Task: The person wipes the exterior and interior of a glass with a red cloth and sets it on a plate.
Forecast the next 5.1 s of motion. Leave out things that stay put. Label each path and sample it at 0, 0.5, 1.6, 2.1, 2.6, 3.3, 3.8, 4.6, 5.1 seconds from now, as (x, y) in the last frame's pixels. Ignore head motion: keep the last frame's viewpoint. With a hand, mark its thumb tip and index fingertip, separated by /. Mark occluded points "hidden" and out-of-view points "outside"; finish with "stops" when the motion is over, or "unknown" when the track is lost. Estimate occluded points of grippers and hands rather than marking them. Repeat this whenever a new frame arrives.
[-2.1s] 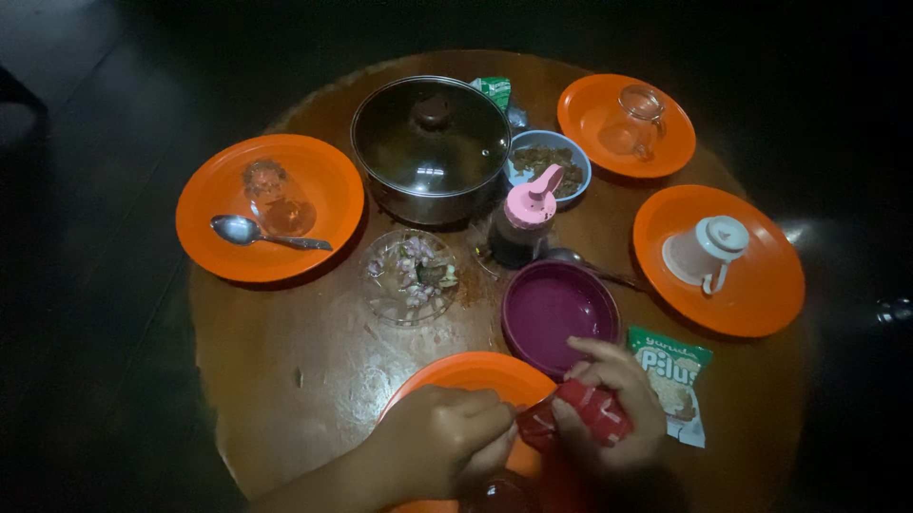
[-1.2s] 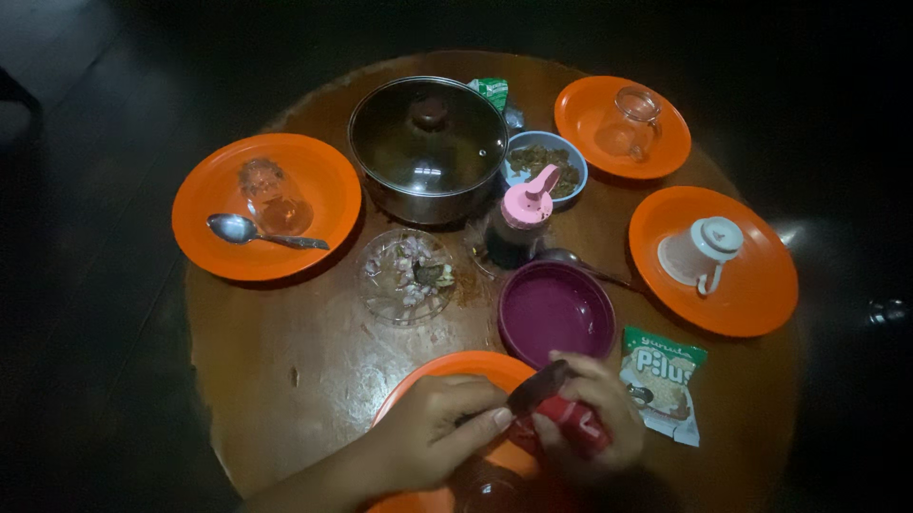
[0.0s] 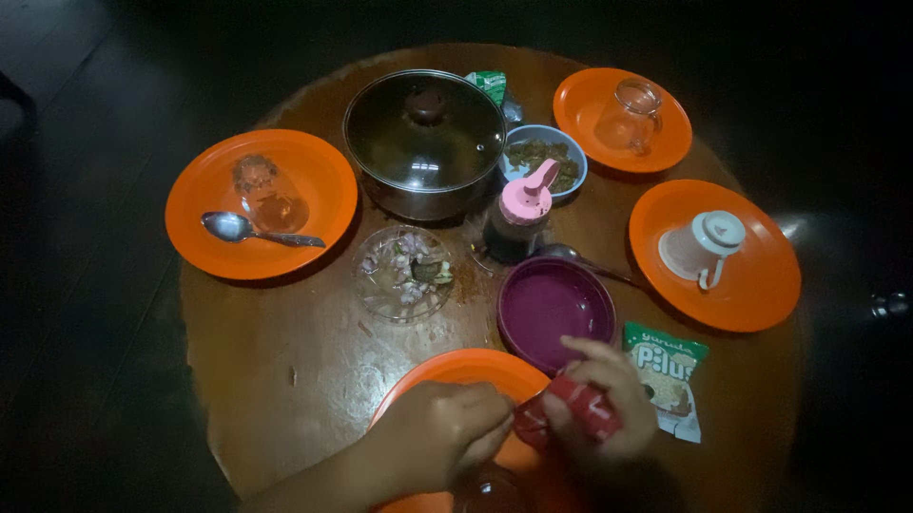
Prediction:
red patterned cloth: (573, 409) (539, 427) (578, 403) (547, 424) (576, 410) (552, 422) (584, 404) (578, 414) (560, 421)
left hand: (505, 431)/(503, 423) (495, 435)/(490, 428) (492, 436)/(485, 438) (495, 441)/(491, 434) (506, 440)/(490, 435) (503, 448)/(498, 432) (503, 445)/(494, 435) (507, 440)/(512, 429) (500, 434)/(500, 429)
right hand: (550, 397)/(572, 375) (511, 422)/(533, 396) (560, 393)/(577, 375) (518, 425)/(540, 391) (548, 399)/(564, 381) (527, 423)/(547, 390) (556, 395)/(580, 370) (552, 408)/(573, 383) (532, 414)/(554, 394)

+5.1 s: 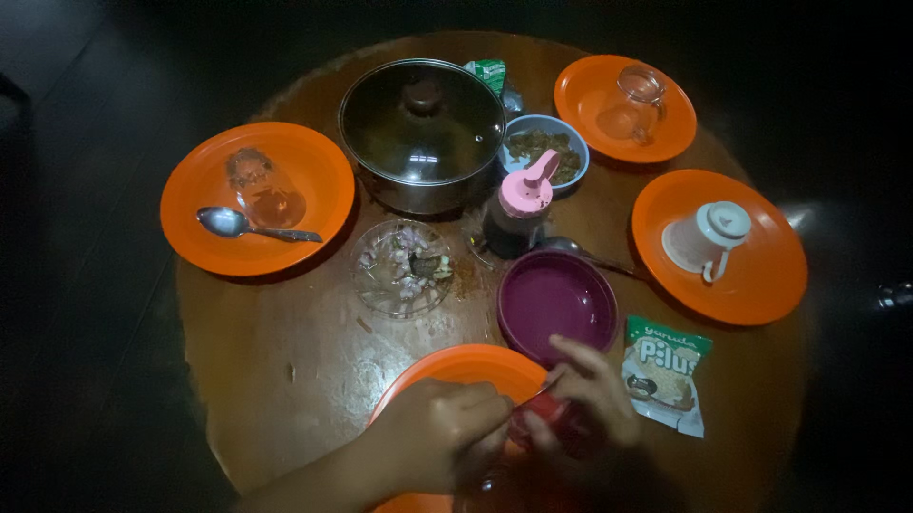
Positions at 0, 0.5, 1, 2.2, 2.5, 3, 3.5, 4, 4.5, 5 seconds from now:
red patterned cloth: (558, 420) (560, 415) (587, 408) (550, 417) (571, 405) (556, 419) (584, 401) (553, 415) (593, 402) (565, 413)
left hand: (498, 434)/(498, 429) (497, 432)/(504, 425) (505, 433)/(507, 429) (502, 432)/(503, 422) (498, 454)/(494, 431) (506, 455)/(504, 431) (501, 443)/(498, 431) (505, 442)/(501, 427) (502, 452)/(505, 434) (500, 440)/(493, 434)
right hand: (530, 413)/(552, 393) (538, 415)/(556, 390) (557, 400)/(581, 373) (524, 419)/(550, 383) (542, 401)/(570, 366) (520, 411)/(546, 378) (556, 391)/(580, 355) (527, 417)/(547, 379) (561, 397)/(586, 358) (536, 411)/(558, 367)

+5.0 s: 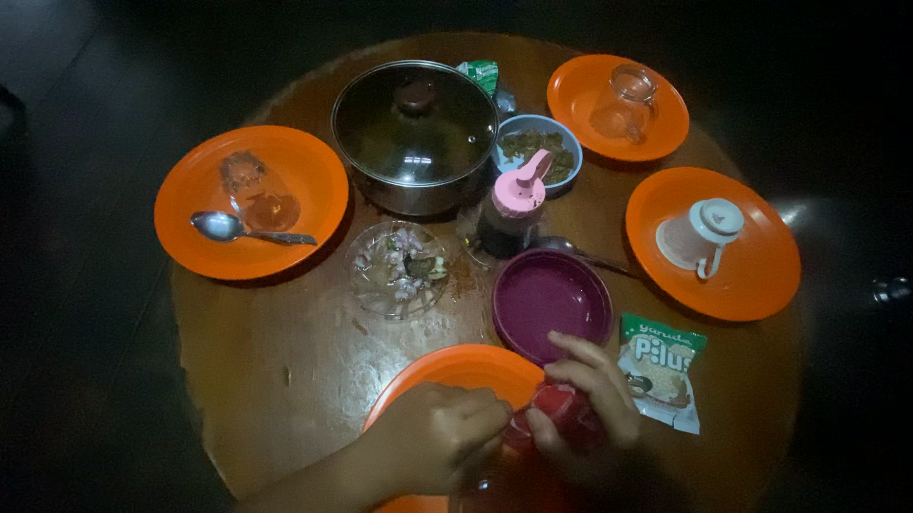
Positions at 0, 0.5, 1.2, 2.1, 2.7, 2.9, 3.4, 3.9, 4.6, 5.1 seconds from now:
red patterned cloth: (561, 410) (581, 404) (562, 417) (577, 418) (601, 432) (604, 431) (565, 402) (574, 403) (580, 403) (542, 424)
left hand: (496, 439)/(490, 433) (501, 439)/(510, 424) (507, 437)/(516, 428) (498, 421)/(502, 437) (490, 429)/(495, 447) (493, 427)/(495, 443) (502, 413)/(495, 423) (505, 428)/(497, 425) (501, 442)/(489, 436) (502, 453)/(497, 430)
right hand: (532, 409)/(554, 365) (555, 401)/(577, 356) (530, 422)/(555, 371) (542, 429)/(565, 359) (558, 445)/(565, 384) (558, 439)/(563, 382) (535, 405)/(556, 343) (552, 394)/(559, 370) (557, 399)/(565, 380) (514, 429)/(539, 376)

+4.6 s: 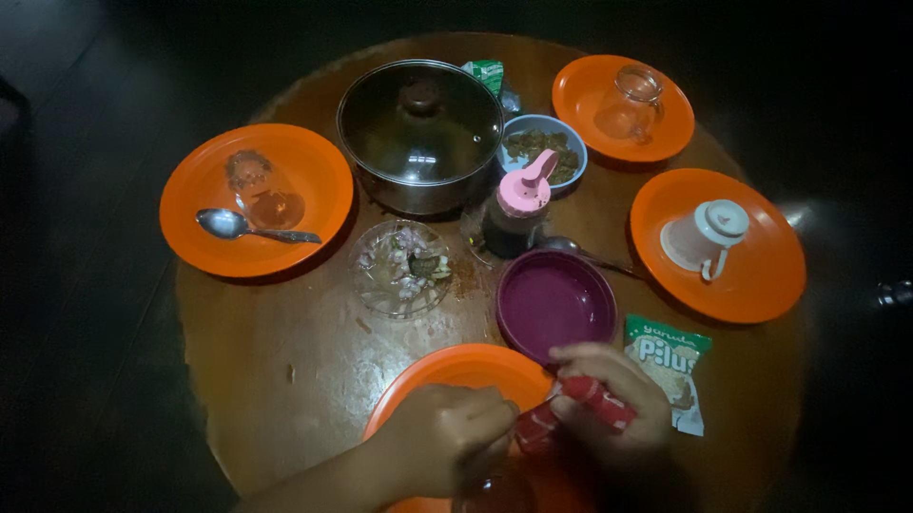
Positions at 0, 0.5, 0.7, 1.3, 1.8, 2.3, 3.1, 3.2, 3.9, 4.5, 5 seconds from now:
red patterned cloth: (581, 403) (542, 424) (549, 419) (575, 414) (563, 403) (579, 405) (548, 414) (547, 413) (545, 416) (551, 415) (541, 412)
metal spoon: (522, 413) (521, 407) (523, 407) (518, 413) (508, 376) (524, 400) stops
left hand: (502, 442)/(490, 436) (502, 453)/(498, 430) (506, 452)/(499, 430) (505, 413)/(492, 426) (502, 394)/(508, 380) (516, 424)/(527, 403) (513, 430)/(523, 407) (513, 427)/(524, 397) (509, 426)/(517, 406) (510, 426)/(519, 404) (506, 427)/(512, 414)
right hand: (558, 400)/(566, 381) (514, 430)/(540, 377) (519, 419)/(543, 369) (547, 417)/(567, 388) (545, 398)/(568, 350) (554, 390)/(581, 362) (518, 414)/(552, 393) (524, 409)/(549, 392) (518, 413)/(545, 392) (528, 411)/(544, 392) (523, 411)/(550, 388)

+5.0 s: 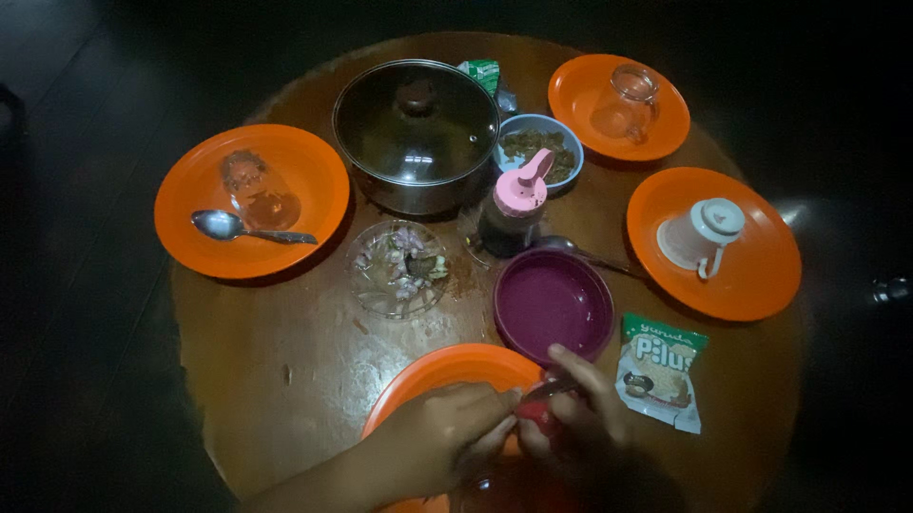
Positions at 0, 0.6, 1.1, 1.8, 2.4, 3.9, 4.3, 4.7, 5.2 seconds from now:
red patterned cloth: (541, 412) (568, 396) (566, 398) (557, 404) (565, 392) (556, 414) (544, 418) (557, 413) (547, 410)
left hand: (505, 428)/(511, 415) (506, 428)/(523, 394) (508, 429)/(523, 399) (508, 426)/(524, 400) (503, 418)/(521, 399) (508, 429)/(519, 406) (511, 434)/(528, 412) (511, 435)/(525, 408) (510, 427)/(523, 401)
right hand: (522, 411)/(549, 388) (556, 393)/(583, 377) (550, 400)/(581, 380) (540, 403)/(569, 384) (550, 396)/(583, 376) (538, 413)/(565, 386) (531, 421)/(549, 395) (546, 416)/(563, 380) (527, 405)/(552, 367)

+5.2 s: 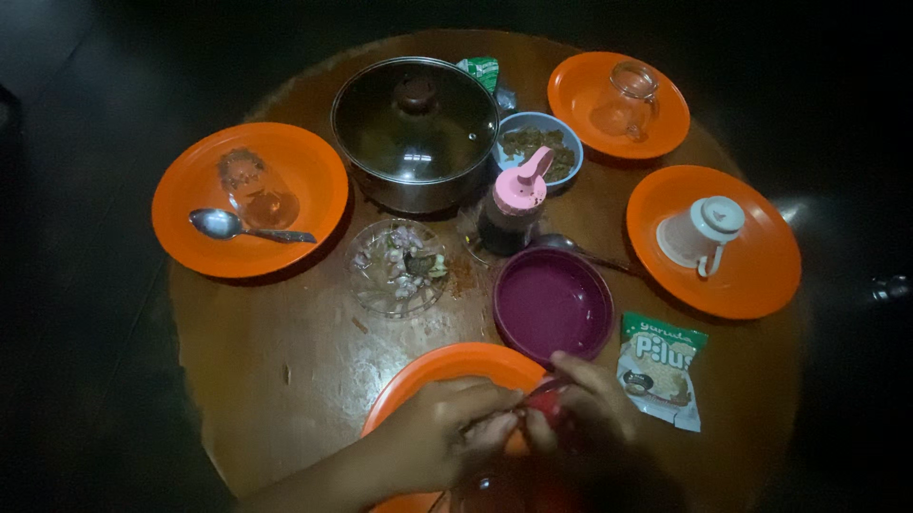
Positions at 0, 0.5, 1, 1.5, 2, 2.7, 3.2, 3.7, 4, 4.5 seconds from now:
red patterned cloth: (548, 408) (553, 405) (578, 395) (560, 404) (573, 393) (557, 404) (568, 407) (546, 408) (570, 402) (550, 416)
metal spoon: (521, 402) (521, 402) (518, 398) (521, 402) (517, 398) (521, 382) (518, 394) stops
left hand: (511, 425)/(524, 399) (510, 424)/(523, 402) (509, 426)/(524, 399) (507, 426)/(522, 400) (508, 423)/(518, 397) (510, 408)/(521, 371) (508, 413)/(509, 398) (498, 423)/(518, 395) (513, 427)/(515, 400) (506, 419)/(513, 402)
right hand: (528, 402)/(553, 365) (529, 401)/(557, 358) (561, 383)/(591, 376) (545, 402)/(569, 395) (556, 387)/(587, 372) (534, 395)/(564, 361) (554, 395)/(579, 377) (531, 413)/(556, 396) (550, 395)/(581, 375) (526, 415)/(557, 400)

